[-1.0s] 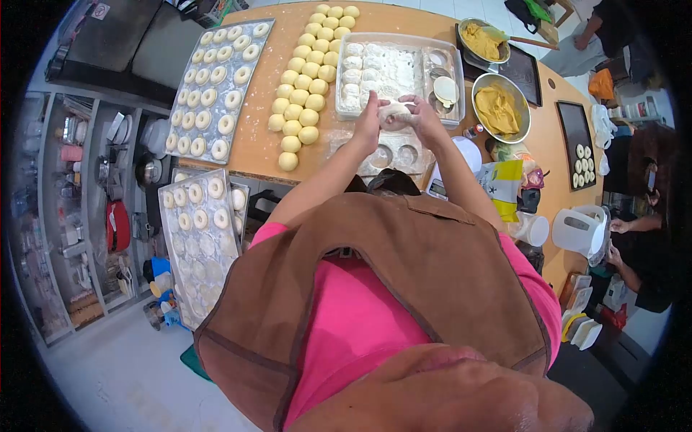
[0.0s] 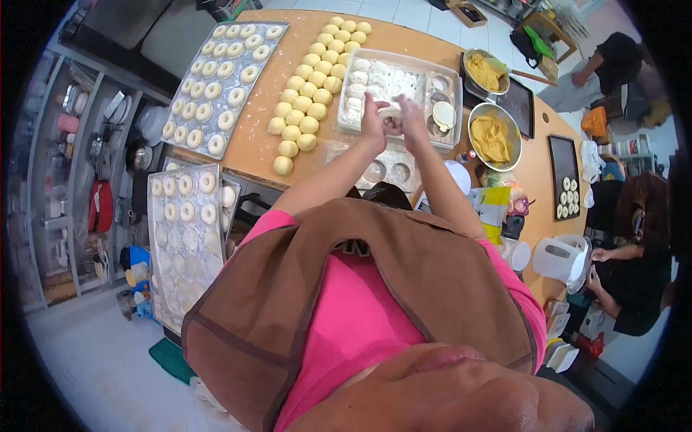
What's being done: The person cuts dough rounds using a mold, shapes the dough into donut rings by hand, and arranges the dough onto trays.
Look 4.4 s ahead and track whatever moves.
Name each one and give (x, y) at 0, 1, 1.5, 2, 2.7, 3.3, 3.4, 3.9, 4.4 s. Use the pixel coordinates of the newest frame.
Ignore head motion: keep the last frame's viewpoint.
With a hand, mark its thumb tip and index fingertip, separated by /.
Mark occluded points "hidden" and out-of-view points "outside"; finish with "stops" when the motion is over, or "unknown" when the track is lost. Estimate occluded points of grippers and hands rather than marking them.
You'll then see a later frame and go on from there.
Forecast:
floured dough ring: (390, 116) (398, 112) (396, 113) (353, 115) (184, 211) (156, 231) (156, 230) (148, 223) (152, 218)
left hand: (356, 92)/(383, 98) (389, 87)/(399, 106) (378, 86)/(398, 101) (333, 92)/(350, 100) (165, 210)/(178, 205) (144, 244)/(150, 230) (141, 233)/(153, 224) (137, 228)/(146, 219) (138, 225)/(147, 216)
right hand: (409, 92)/(399, 94) (406, 93)/(397, 95) (409, 92)/(397, 96) (362, 88)/(349, 91) (168, 200)/(172, 200) (138, 221)/(144, 220) (138, 221)/(145, 222) (133, 216)/(138, 216) (138, 209)/(145, 208)

